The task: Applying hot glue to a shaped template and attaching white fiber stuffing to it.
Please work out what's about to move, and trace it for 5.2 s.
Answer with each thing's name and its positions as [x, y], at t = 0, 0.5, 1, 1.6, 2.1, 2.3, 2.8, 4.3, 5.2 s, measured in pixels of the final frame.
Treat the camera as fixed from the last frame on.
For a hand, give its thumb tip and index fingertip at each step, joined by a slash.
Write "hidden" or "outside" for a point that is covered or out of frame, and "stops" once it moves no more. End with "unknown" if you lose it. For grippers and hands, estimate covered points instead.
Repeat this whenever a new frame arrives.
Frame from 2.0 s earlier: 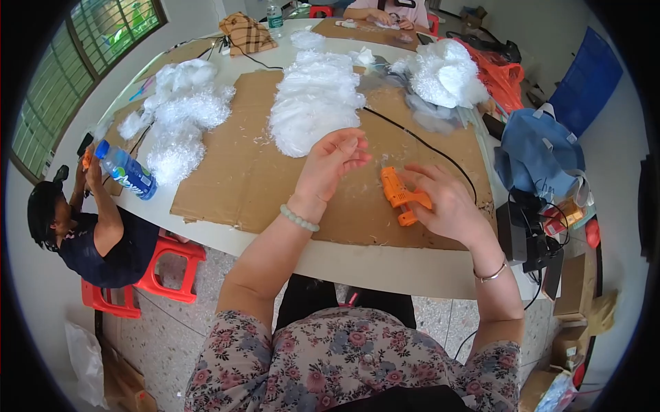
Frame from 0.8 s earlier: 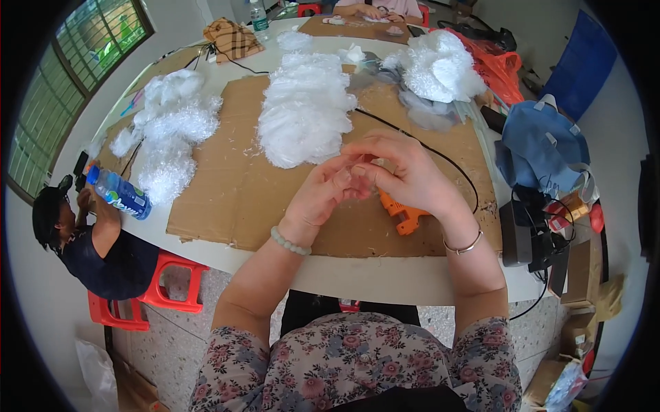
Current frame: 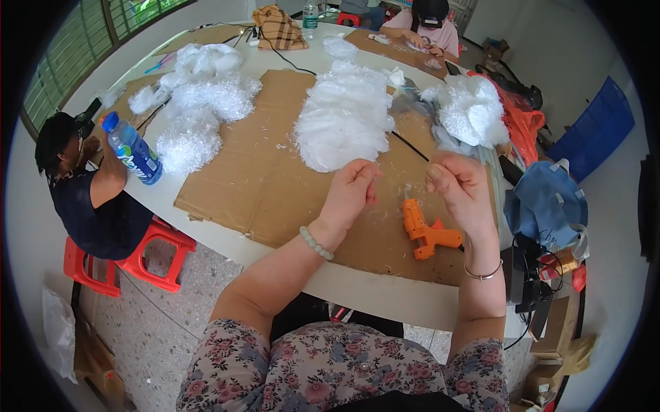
white wing-shaped fabric piece: hidden [369, 99] [355, 100] [291, 179] [331, 215] [331, 214] [327, 217] [333, 218] [333, 218]
left hand: [369, 169]/[378, 169] [381, 177]/[385, 164] [351, 142]/[329, 118] [265, 193]/[266, 169] [310, 241]/[304, 207] [313, 232]/[311, 212] [309, 235]/[310, 219] [166, 339]/[160, 335] [279, 235]/[280, 216]
right hand: [427, 179]/[424, 175] [375, 103]/[366, 91] [369, 70]/[371, 68] [336, 162]/[332, 163] [386, 225]/[374, 219] [363, 226]/[352, 219] [361, 233]/[353, 226] [378, 211]/[374, 206] [473, 153]/[470, 143]

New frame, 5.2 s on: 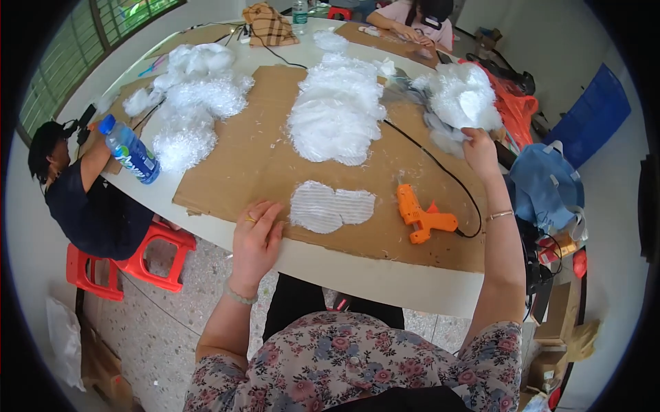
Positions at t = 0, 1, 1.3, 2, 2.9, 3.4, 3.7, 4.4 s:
clear plastic template: hidden hidden hidden [401, 187] [394, 190] [392, 181] [424, 188] [444, 171]
left hand: [278, 225]/[279, 207] [291, 228]/[289, 213] [290, 230]/[289, 215] [215, 169]/[195, 149] [188, 123]/[170, 125] [187, 117]/[163, 122] [193, 121]/[165, 123] [161, 117]/[149, 124]
right hand: [468, 139]/[464, 130] [467, 138]/[468, 139] [476, 114]/[470, 116] [401, 171]/[396, 175] [398, 187]/[394, 192] [401, 190]/[395, 193] [431, 196]/[426, 190] [473, 168]/[464, 157]

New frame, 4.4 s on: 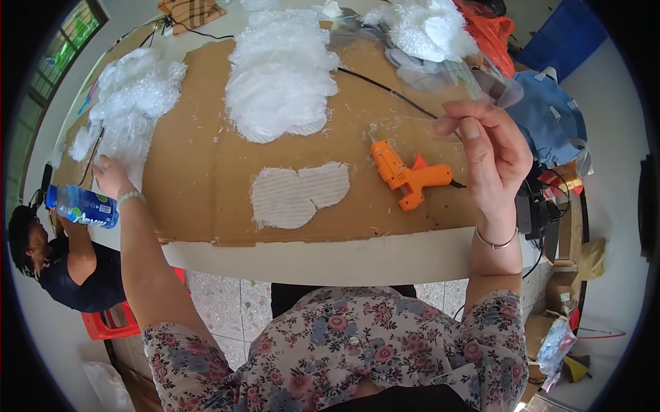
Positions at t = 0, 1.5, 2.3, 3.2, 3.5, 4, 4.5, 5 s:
clear plastic template: [428, 132] [317, 186] [339, 221] [315, 170] [304, 182] [297, 188] [295, 188] [294, 194]
left hand: [102, 154]/[96, 165] [273, 194]/[278, 191] [295, 213]/[300, 202] [267, 191]/[258, 168] [270, 188]/[260, 165] [271, 196]/[261, 179] [268, 194]/[263, 193] [263, 190]/[260, 193]
right hand: [467, 123]/[453, 109] [357, 177]/[355, 178] [396, 187]/[381, 206] [371, 147]/[353, 141] [359, 177]/[340, 172] [347, 198]/[330, 194] [348, 198]/[330, 195] [336, 228]/[319, 218]

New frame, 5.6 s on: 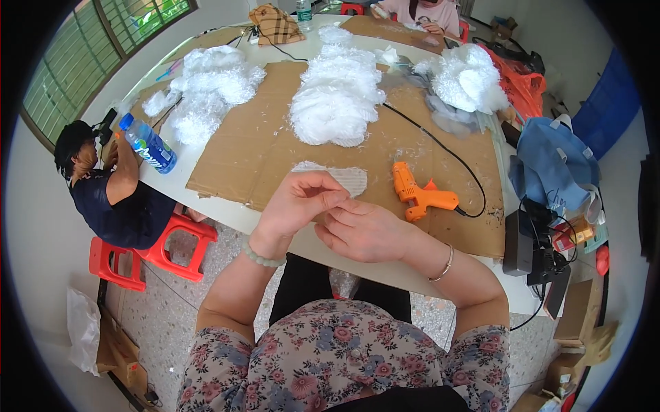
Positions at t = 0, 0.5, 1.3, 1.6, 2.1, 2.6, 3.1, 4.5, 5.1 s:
orange hot glue gun: [417, 194] [417, 194] [417, 194] [407, 190] [412, 189] [414, 173] [401, 173] [389, 167] [362, 161]
left hand: [340, 197]/[343, 197] [261, 166]/[274, 176] [344, 234]/[348, 203] [337, 226]/[343, 201] [307, 206]/[312, 190] [319, 221]/[322, 205] [336, 220]/[336, 199] stops
right hand: [339, 237]/[324, 228] [388, 167]/[380, 153] [384, 182]/[376, 158] [431, 202]/[422, 170] [450, 203]/[432, 177] [442, 195]/[428, 174] [417, 195]/[408, 183] [407, 184]/[409, 183] [385, 177]/[390, 172]

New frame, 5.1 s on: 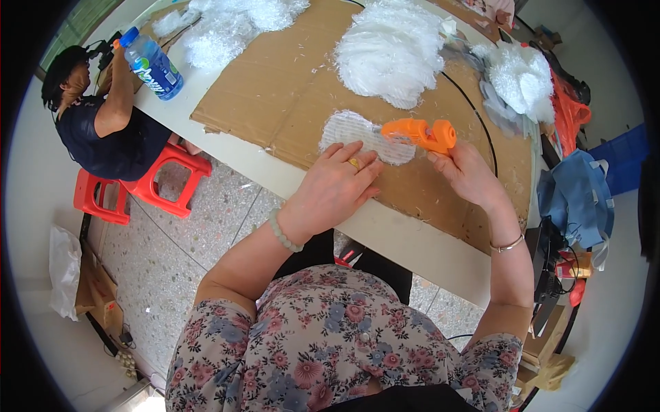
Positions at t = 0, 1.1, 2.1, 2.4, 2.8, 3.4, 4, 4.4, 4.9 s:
orange hot glue gun: [423, 135] [390, 116] [385, 119] [385, 118] [417, 117] [438, 129] [435, 132] [431, 131] [428, 133]
right hand: [432, 156]/[436, 151] [400, 137]/[409, 133] [395, 139]/[404, 136] [396, 139]/[409, 139] [425, 138]/[431, 142] [433, 134]/[418, 126] [428, 136]/[413, 130] [425, 136]/[409, 132] [422, 137]/[407, 133]

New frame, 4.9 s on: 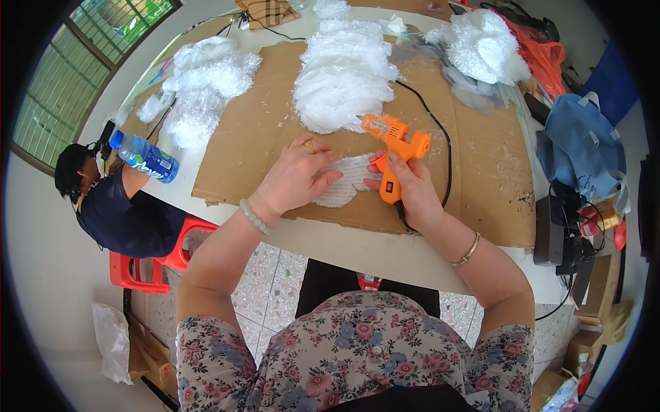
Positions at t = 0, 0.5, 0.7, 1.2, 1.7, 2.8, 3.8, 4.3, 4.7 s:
orange hot glue gun: [396, 147] [398, 144] [398, 144] [421, 138] [417, 139] [402, 123] [395, 130] [397, 130] [375, 144]
white wing-shaped fabric piece: [348, 178] [346, 178] [353, 177] [363, 174] [363, 176] [339, 171] [346, 181] [338, 176] [338, 176]
left hand: [333, 171]/[333, 159] [333, 157]/[338, 143] [344, 168]/[355, 152] [355, 164]/[366, 146] [359, 157]/[368, 140] [358, 193]/[374, 178] [317, 174]/[335, 157] [285, 179]/[286, 168] [344, 232]/[336, 206]
right hand: [392, 153]/[380, 153] [394, 150]/[379, 151] [395, 149]/[380, 149] [416, 140]/[401, 138] [412, 140]/[399, 140] [402, 128]/[388, 126] [391, 139]/[378, 136] [393, 136]/[379, 136] [383, 160]/[367, 152]

